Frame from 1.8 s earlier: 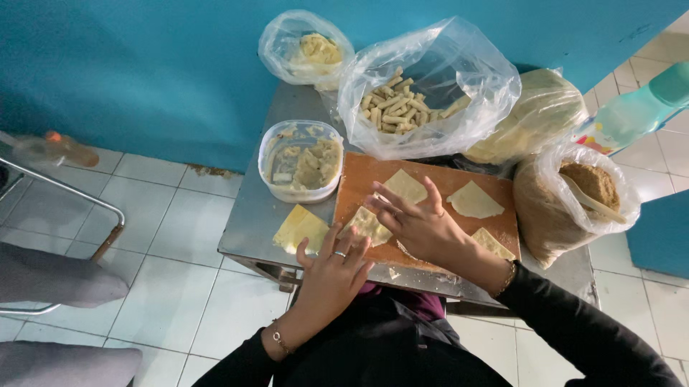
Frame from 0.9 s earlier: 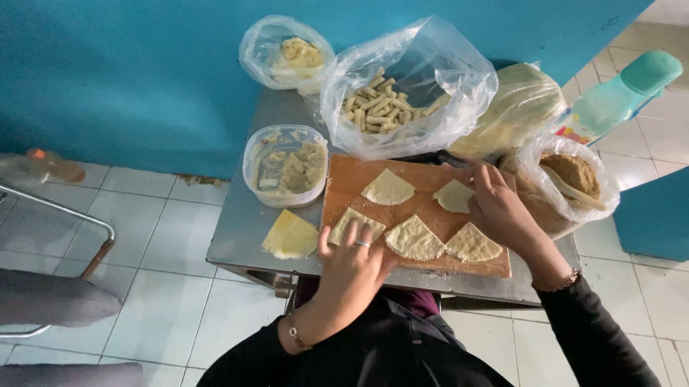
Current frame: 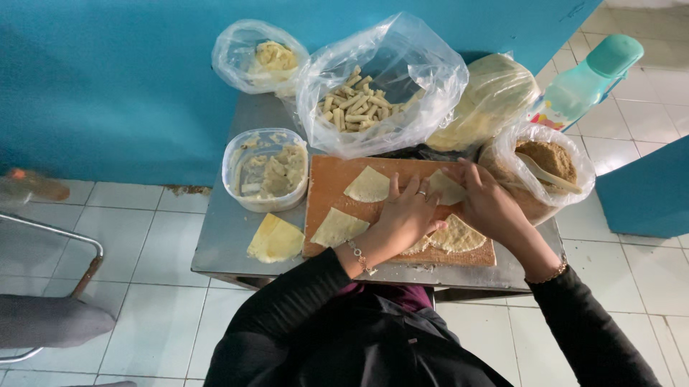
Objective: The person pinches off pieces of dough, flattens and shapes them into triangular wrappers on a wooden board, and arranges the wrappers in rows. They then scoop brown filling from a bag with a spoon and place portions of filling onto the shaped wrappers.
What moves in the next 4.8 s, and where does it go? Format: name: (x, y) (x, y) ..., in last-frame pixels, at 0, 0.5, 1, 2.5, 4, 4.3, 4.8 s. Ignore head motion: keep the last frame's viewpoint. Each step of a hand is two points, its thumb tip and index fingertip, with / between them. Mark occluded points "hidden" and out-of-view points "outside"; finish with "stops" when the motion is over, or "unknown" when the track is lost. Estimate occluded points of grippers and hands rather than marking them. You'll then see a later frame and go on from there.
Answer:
left hand: (442, 227)/(435, 194) (442, 228)/(427, 205) (441, 228)/(437, 198) (384, 240)/(382, 223) (397, 266)/(396, 241) (395, 266)/(392, 247) (396, 266)/(391, 251)
right hand: (450, 203)/(458, 169) (454, 212)/(441, 187) (462, 201)/(448, 170) (458, 238)/(438, 201) (423, 229)/(400, 204) (337, 209)/(315, 185) (346, 217)/(328, 200)

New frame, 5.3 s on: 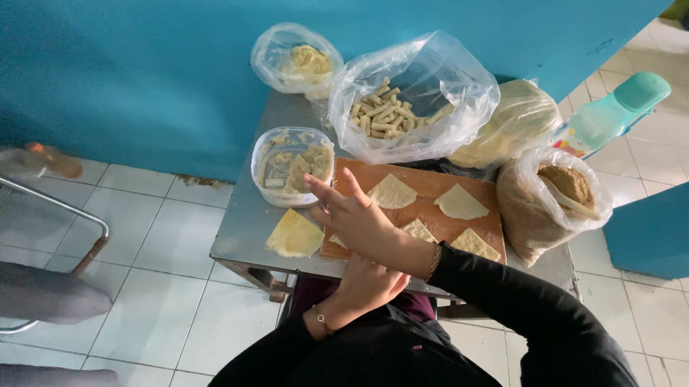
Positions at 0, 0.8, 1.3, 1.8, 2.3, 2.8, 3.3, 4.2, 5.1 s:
pale plastic spoon: (565, 201) (565, 201) (565, 201) (565, 201) (565, 201) (565, 201) (571, 186) (601, 200) (449, 242)
left hand: (405, 275)/(406, 258) (408, 275)/(413, 244) (408, 277)/(411, 247) (408, 276)/(412, 246) (394, 253)/(387, 224) (412, 275)/(413, 251) (413, 275)/(413, 252) (413, 276)/(414, 251) (408, 269)/(417, 244)
right hand: (334, 217)/(322, 204) (327, 241)/(313, 224) (324, 228)/(324, 210) (327, 227)/(316, 200) (347, 240)/(337, 210) (581, 234)/(601, 242) (587, 189)/(586, 192) (646, 213)/(627, 220) (485, 246)/(480, 247)

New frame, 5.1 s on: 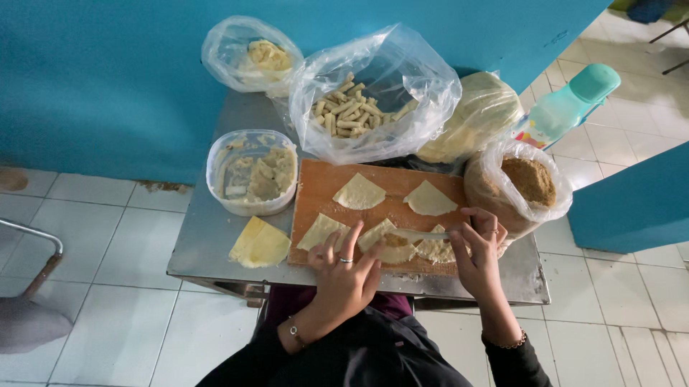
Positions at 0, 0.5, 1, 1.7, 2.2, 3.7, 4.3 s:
pale plastic spoon: (416, 234) (414, 234) (416, 229) (350, 223) (349, 224) (555, 185) (533, 186)
left hand: (376, 265)/(383, 239) (379, 264)/(384, 238) (359, 255)/(369, 232) (330, 253)/(337, 233) (330, 251)/(333, 235) (323, 238)/(326, 235) (350, 240)/(351, 237)
right hand: (451, 236)/(447, 237) (448, 236)/(444, 236) (453, 226)/(446, 231) (382, 216)/(379, 214) (378, 218)/(376, 217) (603, 216)/(589, 220) (567, 193)/(559, 198)

